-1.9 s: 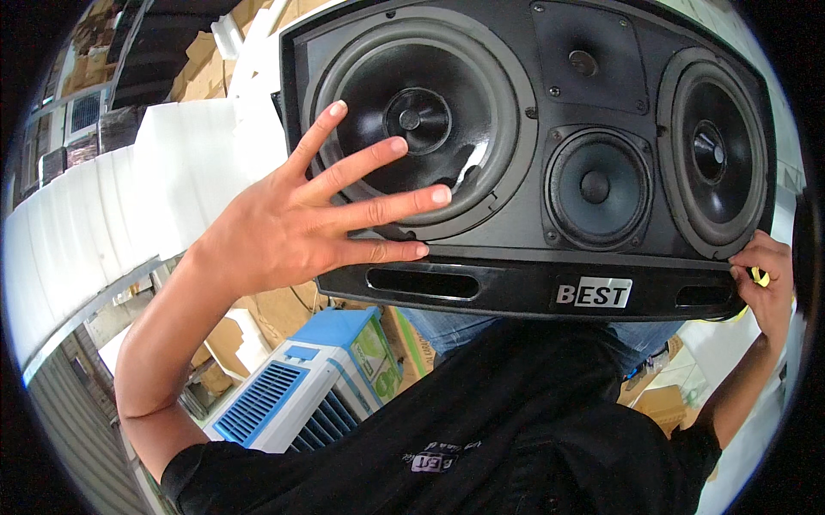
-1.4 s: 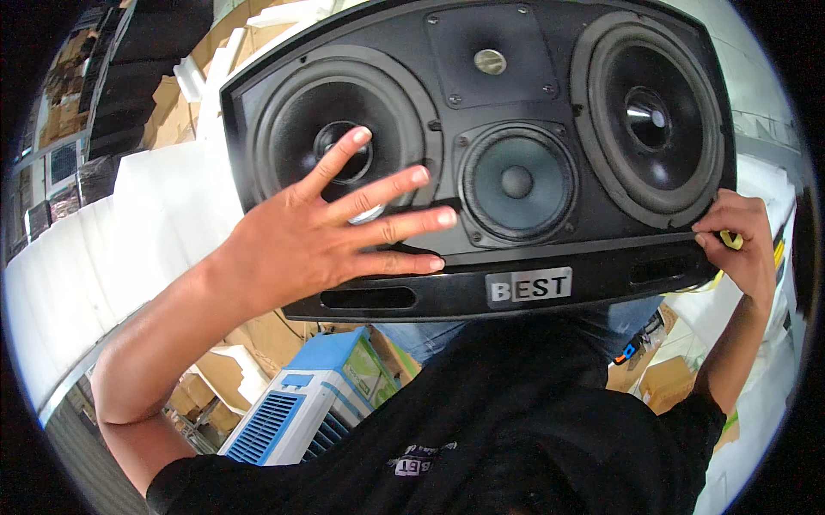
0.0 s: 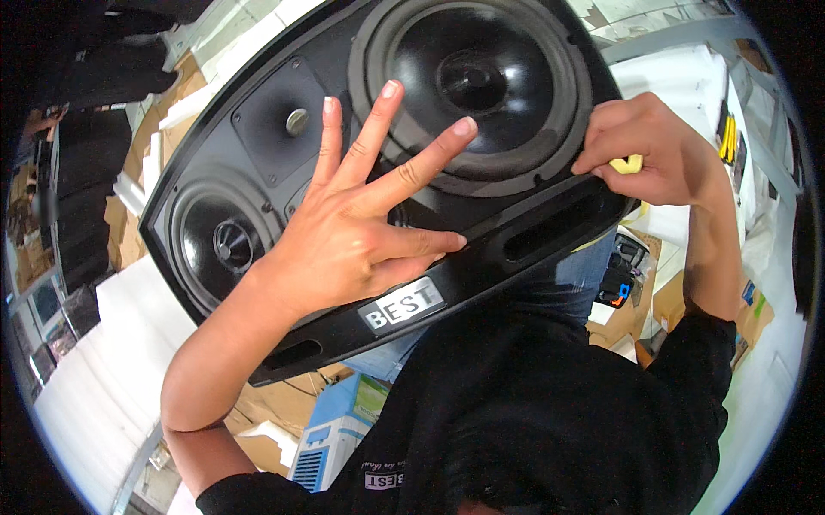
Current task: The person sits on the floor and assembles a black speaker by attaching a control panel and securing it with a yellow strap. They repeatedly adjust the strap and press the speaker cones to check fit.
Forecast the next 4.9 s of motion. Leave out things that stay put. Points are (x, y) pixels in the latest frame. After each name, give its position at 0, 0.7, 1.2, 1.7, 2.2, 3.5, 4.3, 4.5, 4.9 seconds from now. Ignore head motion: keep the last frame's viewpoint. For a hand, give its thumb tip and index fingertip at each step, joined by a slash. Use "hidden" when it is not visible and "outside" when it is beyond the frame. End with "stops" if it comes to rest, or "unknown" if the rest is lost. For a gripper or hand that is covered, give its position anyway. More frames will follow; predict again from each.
black foam tape strip with yellow backing: (580, 175) (585, 172) (615, 153) (633, 142) (635, 152) (630, 147) (666, 223) (659, 211) (650, 221)
left hand: (411, 259)/(443, 241) (510, 198)/(541, 180) (579, 160)/(587, 140) (585, 158)/(601, 151) (589, 169)/(602, 159) (603, 158)/(616, 138) (602, 165)/(607, 151) (609, 165)/(602, 151) (634, 223)/(648, 156)
right hand: (607, 173)/(589, 166) (621, 171)/(612, 160) (634, 170)/(632, 152) (633, 156)/(634, 148) (645, 155)/(640, 145) (631, 142)/(631, 139) (676, 191)/(669, 181) (669, 172)/(660, 162) (637, 229)/(662, 186)

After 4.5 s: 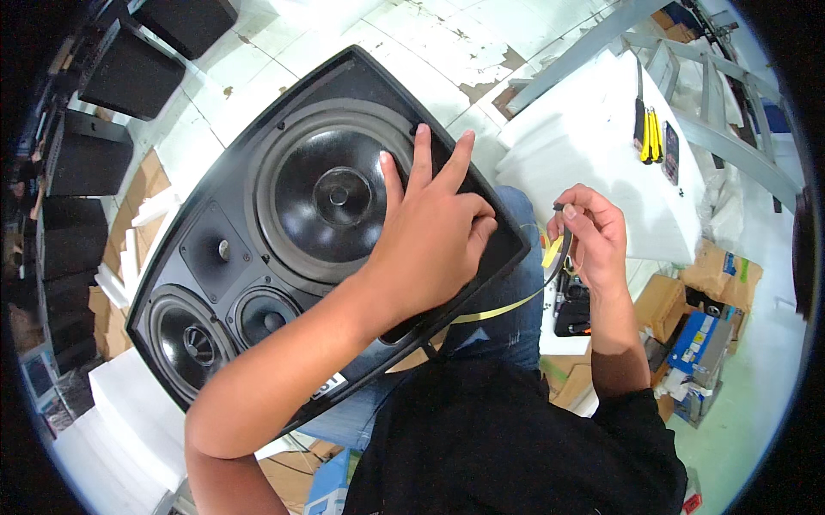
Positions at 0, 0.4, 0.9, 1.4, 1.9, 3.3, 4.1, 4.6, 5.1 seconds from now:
black foam tape strip with yellow backing: (563, 251) (524, 275) (337, 446) (310, 451) outside (431, 154) (442, 162) (450, 161) (487, 176)
left hand: (487, 230)/(483, 218) (493, 286)/(493, 221) (268, 452)/(250, 442) (122, 467)/(110, 461) outside (341, 69)/(332, 66) (370, 89)/(347, 67) (376, 90)/(348, 67) (383, 116)/(387, 102)
right hand: (565, 209)/(556, 203) (514, 285)/(527, 239) (429, 437)/(415, 433) (524, 379)/(517, 370) (420, 429)/(392, 389) (496, 232)/(508, 229) (500, 227)/(510, 228) (508, 224)/(515, 223) (530, 212)/(540, 213)

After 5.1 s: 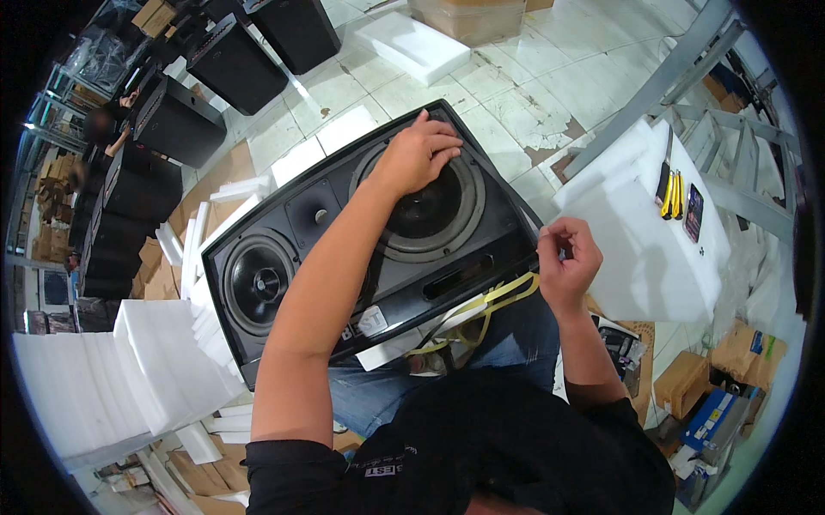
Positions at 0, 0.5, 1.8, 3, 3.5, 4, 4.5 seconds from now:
black foam tape strip with yellow backing: (518, 202) (524, 204) (507, 224) (508, 224) (512, 230) (523, 229) (537, 224)
left hand: (453, 151)/(457, 142) (456, 164)/(463, 153) (465, 181)/(469, 167) (483, 199)/(486, 188) (486, 212)/(495, 204) (492, 221)/(505, 211) (516, 216)/(526, 190)
right hand: (545, 229)/(551, 230) (547, 229)/(553, 229) (522, 250)/(518, 241) (522, 244)/(518, 238) (526, 245)/(514, 240) (536, 234)/(527, 236) (526, 228)/(539, 225)

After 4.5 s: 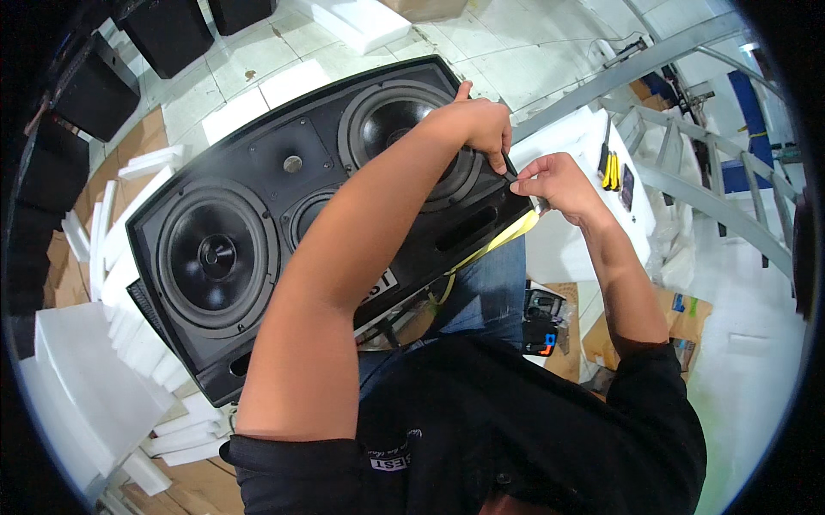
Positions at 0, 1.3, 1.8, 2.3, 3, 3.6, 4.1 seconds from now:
black foam tape strip with yellow backing: (518, 184) (524, 192) (574, 255) (546, 295) (503, 245) (509, 226) (449, 290)
left hand: (498, 175)/(503, 154) (499, 192)/(506, 179) (497, 199)/(502, 182) (493, 212)/(483, 166) (449, 134)/(443, 115) (422, 80)/(419, 64) (452, 305)/(447, 281)
right hand: (513, 186)/(521, 185) (517, 173)/(515, 176) (571, 211)/(562, 207) (554, 258)/(551, 249) (514, 234)/(512, 227) (521, 221)/(525, 211) (453, 299)/(459, 274)

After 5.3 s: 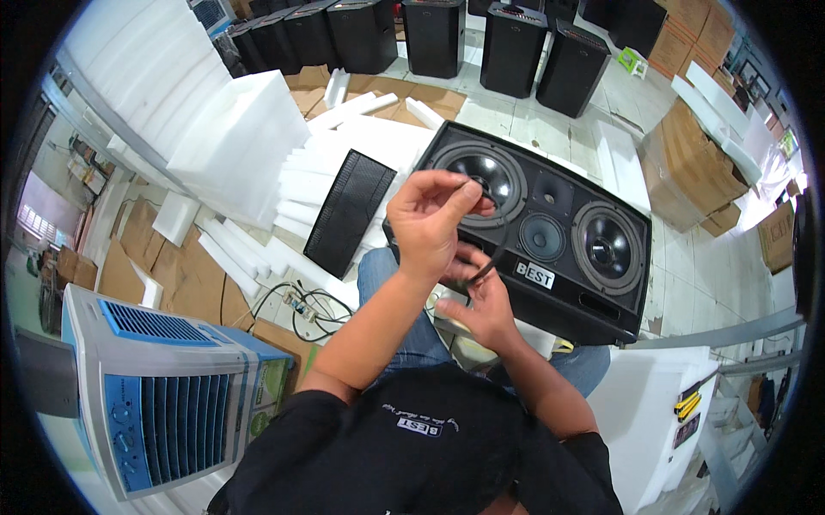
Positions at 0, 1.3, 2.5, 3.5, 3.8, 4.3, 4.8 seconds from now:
black foam tape strip with yellow backing: (491, 263) (429, 135) (432, 159) (422, 164) (420, 136) (450, 123) (428, 171)
left hand: (465, 190)/(456, 180) (399, 188)/(400, 186) (399, 210)/(404, 193) (427, 243)/(407, 212) (429, 242)/(411, 215) (395, 150)/(404, 145) (427, 185)/(429, 186)
right hand: (441, 303)/(460, 256) (446, 112)/(451, 106) (453, 127)/(461, 124) (445, 137)/(450, 129) (451, 128)/(455, 123) (486, 117)/(490, 118) (459, 179)/(462, 173)

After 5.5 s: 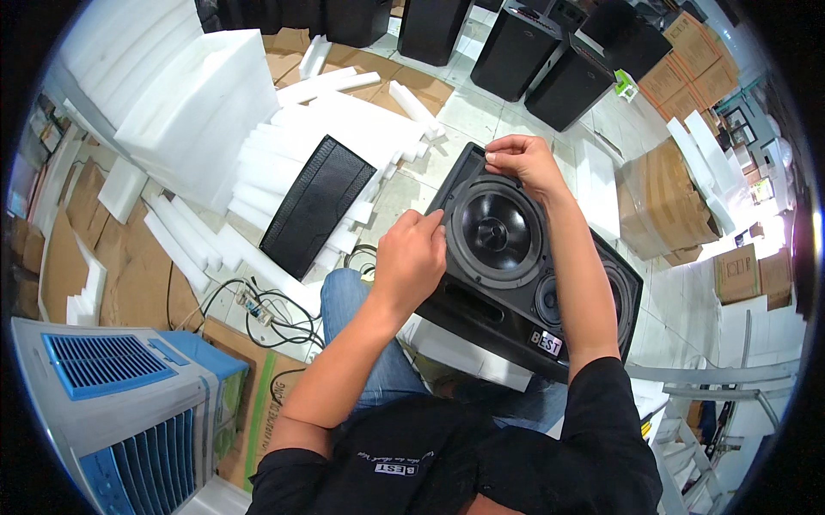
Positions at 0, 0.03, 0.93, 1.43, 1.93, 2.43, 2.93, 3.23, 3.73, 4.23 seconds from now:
black foam tape strip with yellow backing: (462, 184) (462, 183) (459, 172) (461, 173) (456, 174) (448, 178) (442, 184) (439, 185) stops
left hand: (446, 230)/(441, 215) (446, 228)/(441, 214) (450, 200)/(444, 198) (451, 202)/(445, 200) (447, 201)/(440, 197) (434, 197)/(428, 192) (433, 200)/(428, 194) (434, 194)/(429, 190) (430, 199)/(423, 194) (425, 209)/(417, 205)
right hand: (490, 157)/(487, 147) (488, 156)/(486, 148) (480, 144)/(482, 127) (481, 151)/(486, 140) (487, 167)/(471, 148) (482, 177)/(462, 155) (468, 185)/(444, 174) (468, 186)/(443, 176) (464, 187)/(439, 175) (461, 188)/(437, 178)

